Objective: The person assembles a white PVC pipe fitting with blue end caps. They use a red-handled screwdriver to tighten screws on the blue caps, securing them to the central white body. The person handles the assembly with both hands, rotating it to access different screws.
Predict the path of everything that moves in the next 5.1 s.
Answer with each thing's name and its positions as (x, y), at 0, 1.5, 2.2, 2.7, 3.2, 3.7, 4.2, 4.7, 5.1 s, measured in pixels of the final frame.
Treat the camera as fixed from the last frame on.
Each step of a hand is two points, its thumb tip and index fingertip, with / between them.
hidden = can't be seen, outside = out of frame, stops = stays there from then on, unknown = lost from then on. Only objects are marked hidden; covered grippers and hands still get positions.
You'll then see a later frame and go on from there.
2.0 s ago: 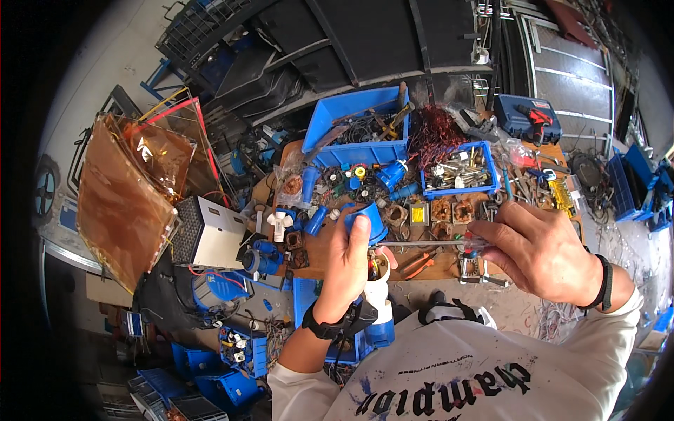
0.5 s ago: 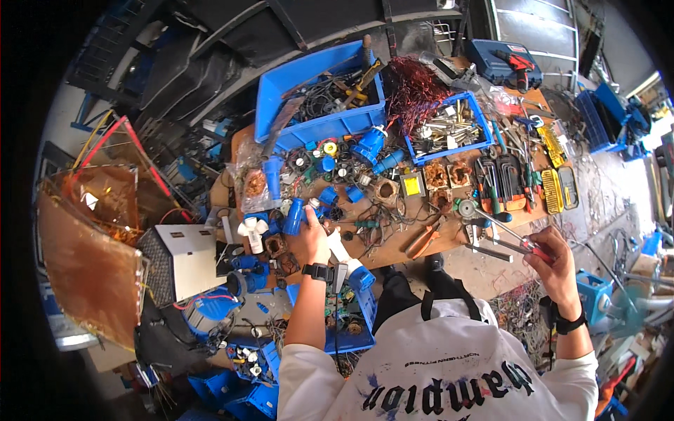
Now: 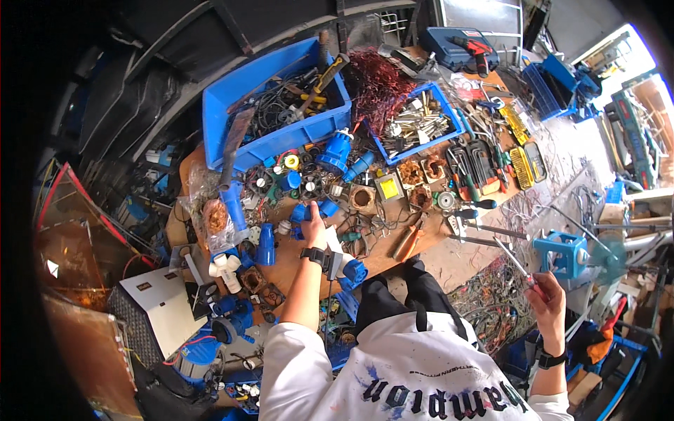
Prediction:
red-handled screwdriver: (518, 265) (417, 264) (459, 287) (479, 283) (466, 229) (413, 226) (355, 268) (324, 282) (382, 259)
blue plug cap with black insert: (303, 213) (281, 264) (264, 303) (229, 271) (232, 257) (292, 276) (309, 283) (290, 296) (266, 300)
white fitting body with blue ends: (337, 249) (375, 324) (394, 321) (414, 317) (409, 269) (385, 248) (343, 278) (321, 290) (287, 292)
left hand: (313, 201)/(320, 214) (247, 284)/(325, 244) (216, 324)/(293, 259) (184, 265)/(258, 249) (196, 252)/(255, 239) (299, 273)/(305, 272) (329, 278)/(320, 279) (307, 297)/(300, 296) (281, 296)/(269, 291)
right hand: (527, 292)/(532, 282) (367, 326)/(377, 279) (394, 346)/(417, 317) (412, 336)/(453, 317) (410, 277)/(446, 266) (385, 257)/(404, 250) (347, 291)/(352, 276) (328, 301)/(323, 284) (369, 287)/(363, 274)

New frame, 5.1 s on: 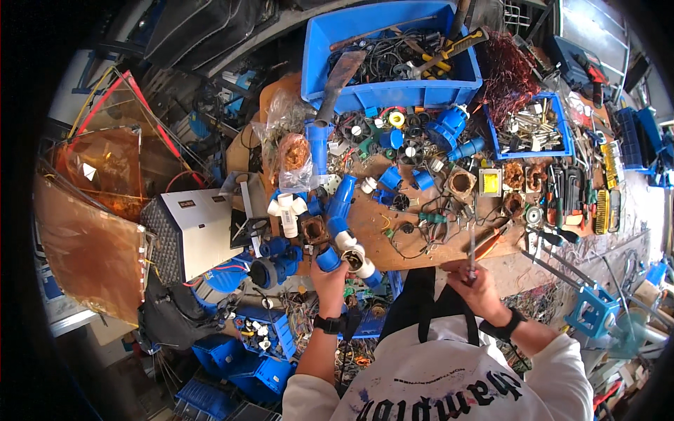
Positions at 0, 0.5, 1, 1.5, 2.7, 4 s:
red-handled screwdriver: (472, 258) (548, 282) (570, 289) (625, 269) (665, 271) (596, 149)
blue plug cap with black insert: (329, 259) (364, 217) (352, 212) (584, 263) (638, 300) (402, 340)
white fitting body with blue ends: (353, 256) (348, 234) (374, 240) (356, 233) stops
left hand: (347, 260)/(335, 251) (376, 217)/(361, 215) (381, 209)/(376, 210) (582, 255)/(594, 253) (642, 297)/(651, 280) (379, 341)/(406, 331)
right hand: (449, 282)/(447, 266) (512, 303)/(527, 308) (538, 307)/(550, 314) (590, 312)/(598, 302) (640, 308)/(635, 308) (584, 156)/(585, 155)

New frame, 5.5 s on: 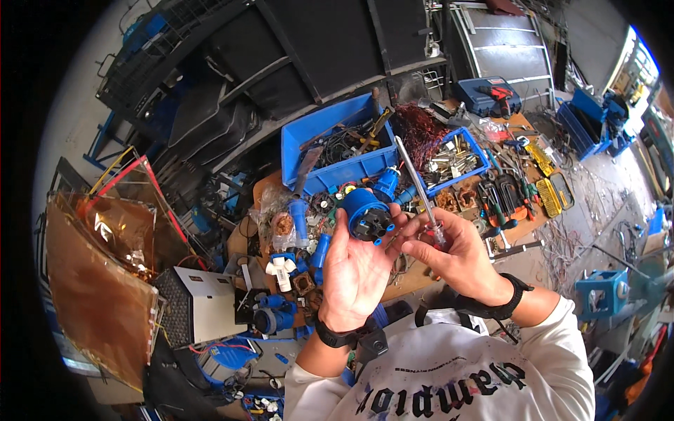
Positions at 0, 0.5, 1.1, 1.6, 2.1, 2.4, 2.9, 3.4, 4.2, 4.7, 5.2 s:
red-handled screwdriver: (421, 195) (417, 196) (421, 205) (440, 210) (450, 210) (450, 225) (396, 271) (379, 244) (376, 268) (397, 264) (418, 237)
blue plug cap with black insert: (366, 215) (354, 211) (382, 245) (396, 266) (390, 255) (380, 264) (361, 269) (367, 267) (356, 291) (357, 285) (362, 284)
left hand: (335, 212)/(377, 200) (324, 207)/(364, 193) (405, 270)/(385, 247) (410, 302)/(389, 276) (375, 286)/(361, 277) (365, 281)/(358, 277) (363, 273)/(361, 266) (365, 281)/(360, 250) (359, 290)/(352, 291) (355, 285)/(350, 280) (357, 297)/(350, 290)
right hand: (405, 245)/(408, 239) (397, 246)/(401, 242) (399, 265)/(399, 226) (413, 269)/(404, 232) (406, 267)/(412, 222) (393, 284)/(402, 232) (376, 298)/(375, 252) (371, 303)/(371, 245) (356, 335)/(359, 272) (360, 325)/(366, 263) (376, 313)/(372, 250)

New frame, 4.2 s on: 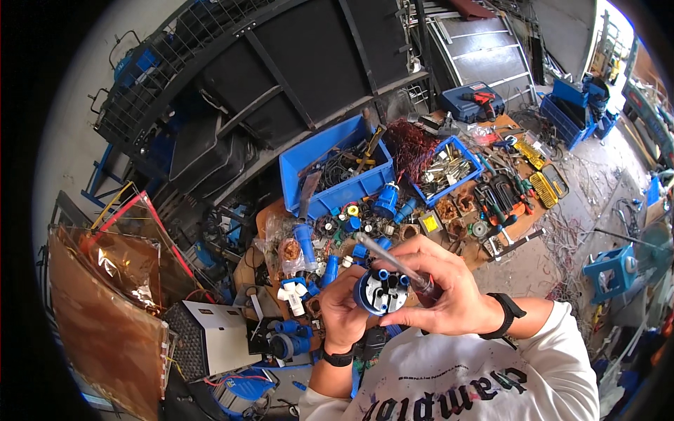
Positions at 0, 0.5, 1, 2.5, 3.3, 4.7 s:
red-handled screwdriver: (398, 263) (417, 256) (431, 231) (437, 226) (407, 222) (407, 234)
blue plug cap with black insert: (380, 290) (380, 285) (384, 283) (390, 279) (411, 273) (386, 284)
left hand: (381, 292)/(375, 294) (377, 287)/(371, 284) (381, 297)/(372, 293) (402, 307)/(372, 283) (427, 284)/(392, 239) (396, 287)/(366, 252)
right hand: (386, 330)/(383, 268) (389, 320)/(388, 260) (402, 307)/(390, 249) (409, 293)/(396, 244) (430, 244)/(410, 277) (407, 292)/(389, 272)

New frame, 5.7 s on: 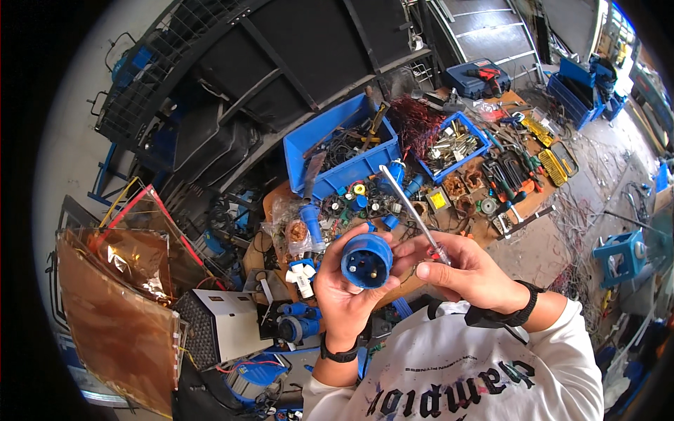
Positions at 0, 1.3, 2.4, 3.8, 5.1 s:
red-handled screwdriver: (416, 217) (495, 250) (561, 199) (564, 217) (555, 218)
blue plug cap with black insert: (366, 261) (398, 241) (498, 209) (518, 225) (518, 233)
left hand: (402, 281)/(363, 226) (358, 244)/(399, 223) (479, 214)/(482, 183) (549, 232)/(505, 202) (552, 243)/(508, 206)
right hand: (416, 269)/(399, 255) (519, 270)/(511, 244) (588, 208)/(579, 189) (586, 222)/(575, 207) (572, 225)/(557, 216)

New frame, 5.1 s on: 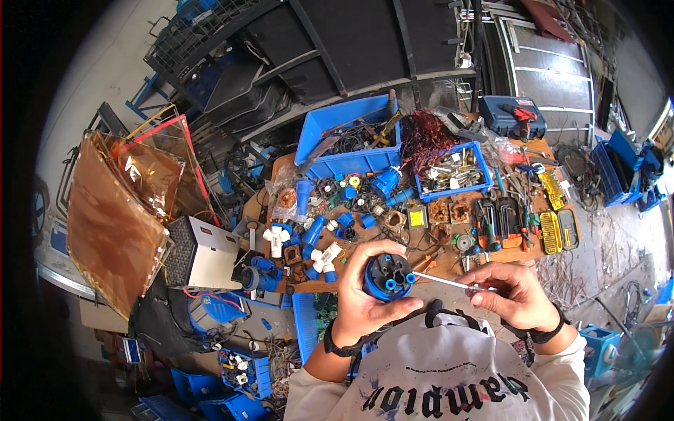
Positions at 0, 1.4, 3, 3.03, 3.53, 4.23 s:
red-handled screwdriver: (457, 284) (487, 270) (442, 279) (441, 279) (461, 257) (455, 268)
blue plug cap with black insert: (388, 277) (388, 268) (377, 255) (377, 256) (384, 257) (384, 266)
left hand: (420, 305)/(396, 249) (407, 280)/(404, 246) (398, 257)/(372, 229) (399, 257)/(371, 229) (417, 260)/(385, 230) (412, 266)/(382, 230)
right hand: (472, 301)/(462, 283) (506, 289)/(502, 267) (471, 308)/(466, 288) (470, 308)/(464, 288) (484, 301)/(476, 279) (474, 295)/(467, 280)

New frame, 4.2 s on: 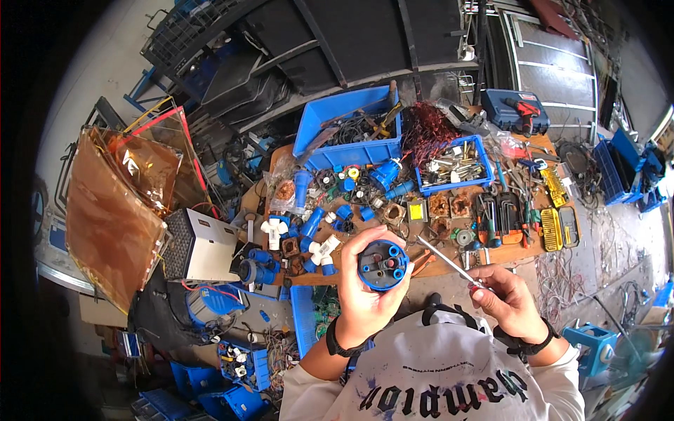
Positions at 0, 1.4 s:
red-handled screwdriver: (456, 267) (418, 276)
blue plug cap with black insert: (382, 265) (306, 264)
left hand: (411, 266)/(381, 229) (324, 269)/(310, 251)
right hand: (475, 296)/(468, 280) (418, 282)/(415, 279)

